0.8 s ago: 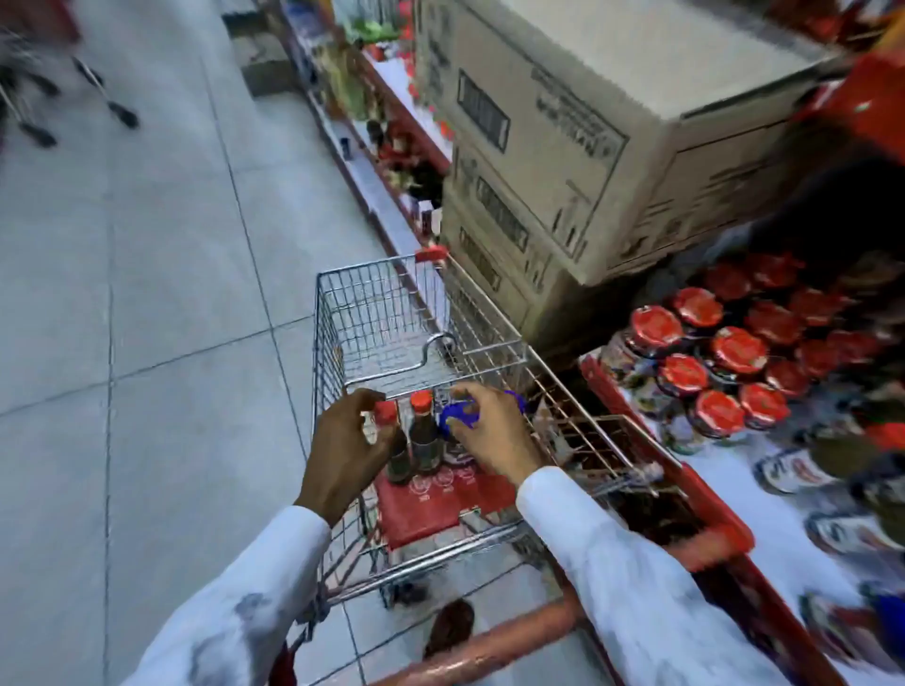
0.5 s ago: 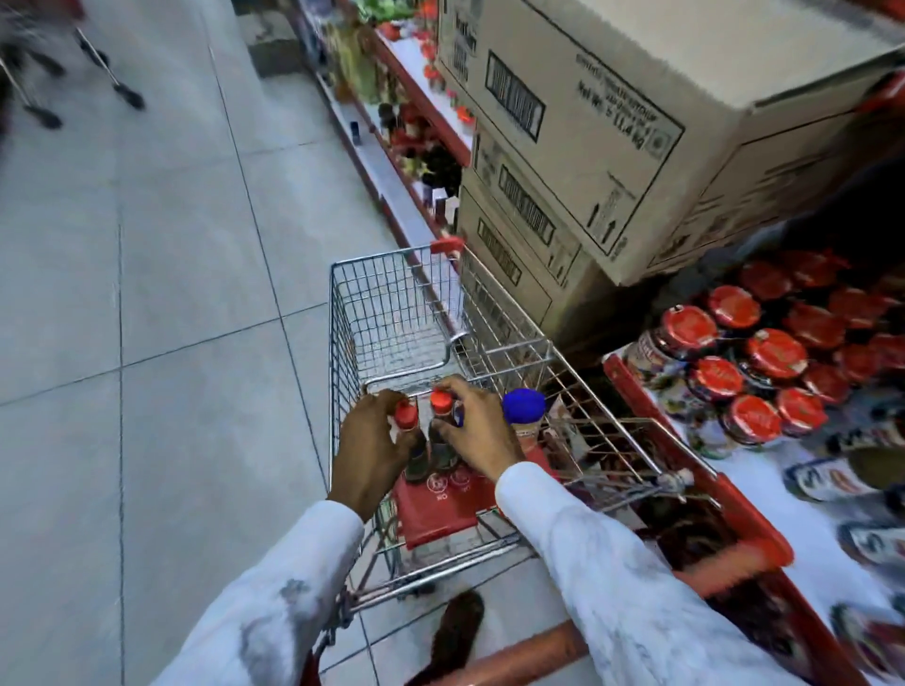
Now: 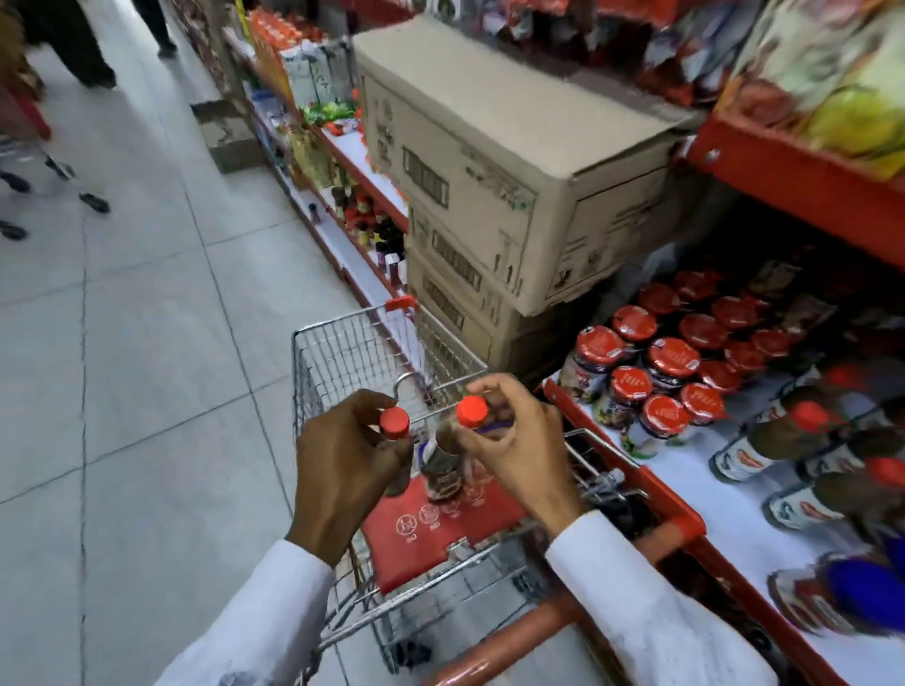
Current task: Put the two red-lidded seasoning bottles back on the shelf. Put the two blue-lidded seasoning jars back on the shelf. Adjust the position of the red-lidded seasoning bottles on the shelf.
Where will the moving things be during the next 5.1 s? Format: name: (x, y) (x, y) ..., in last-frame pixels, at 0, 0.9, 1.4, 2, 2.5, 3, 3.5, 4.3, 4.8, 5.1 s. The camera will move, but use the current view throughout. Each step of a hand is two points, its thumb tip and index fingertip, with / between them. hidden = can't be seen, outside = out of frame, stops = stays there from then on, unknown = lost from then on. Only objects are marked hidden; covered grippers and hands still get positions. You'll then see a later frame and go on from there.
red-capped green sauce bottle: (396, 451) (752, 467) (734, 470) stops
red-capped green sauce bottle: (451, 451) (838, 519) (809, 524) (800, 520) stops
blue-lidded jar with white label: (430, 463) (430, 463) (430, 463) (435, 466) (439, 468) (441, 469) (534, 455) outside outside outside
blue-lidded jar with orange contents: (481, 447) (481, 447) (481, 447) (479, 448) (477, 449) (480, 451) (646, 469) outside outside outside
left hand: (404, 449)/(396, 414) (768, 460)/(786, 433) (764, 472)/(770, 420) (515, 478)/(513, 424) (441, 488)/(418, 464) (456, 479)/(430, 458) (577, 494)/(547, 436) outside outside outside
right hand: (452, 431)/(470, 394) (865, 521)/(890, 489) (835, 527)/(864, 492) (600, 490)/(585, 431) (479, 467)/(481, 435) (475, 467)/(489, 434) (650, 501)/(666, 448) outside outside outside

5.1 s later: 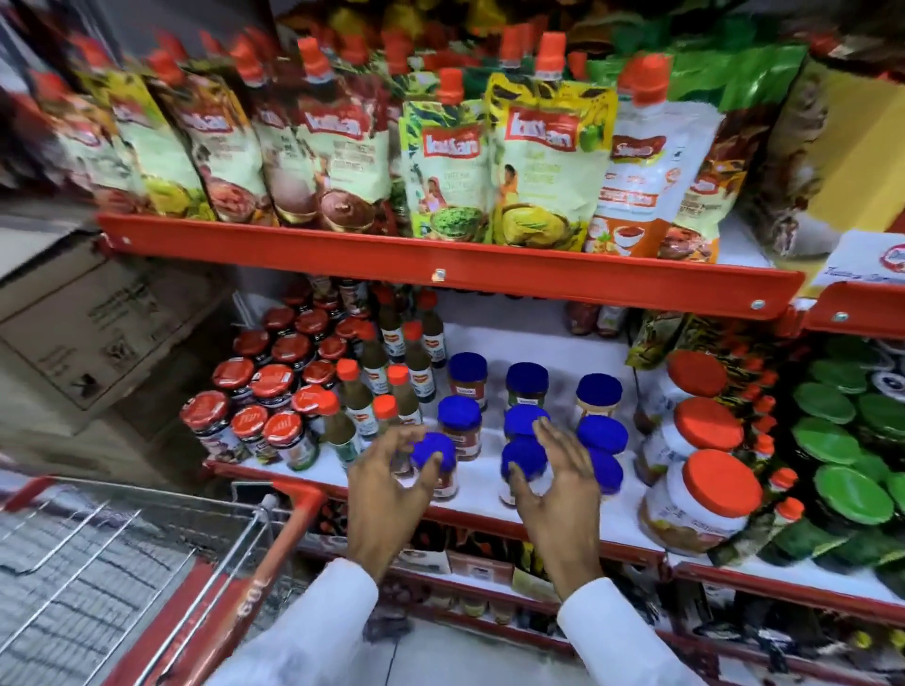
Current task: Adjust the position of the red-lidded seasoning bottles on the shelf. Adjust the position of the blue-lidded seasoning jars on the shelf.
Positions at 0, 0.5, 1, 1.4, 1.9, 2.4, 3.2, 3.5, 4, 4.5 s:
red-capped green sauce bottle: (389, 421) (389, 421) (392, 441) stops
left hand: (435, 458)/(429, 434) (336, 426)/(306, 423) (335, 427)/(333, 411) (346, 431)/(323, 411) (344, 432)/(341, 416) (343, 431)/(341, 415) (368, 448)/(367, 427) (465, 475)/(470, 449) (510, 475)/(511, 454) (508, 473)/(504, 442)
right hand: (514, 468)/(537, 425) (372, 426)/(393, 409) (376, 432)/(379, 413) (366, 427)/(386, 418) (372, 432)/(380, 419) (372, 435)/(373, 429) (503, 484)/(516, 456) (545, 481)/(565, 445) (559, 488)/(542, 459) (555, 490)/(559, 462)

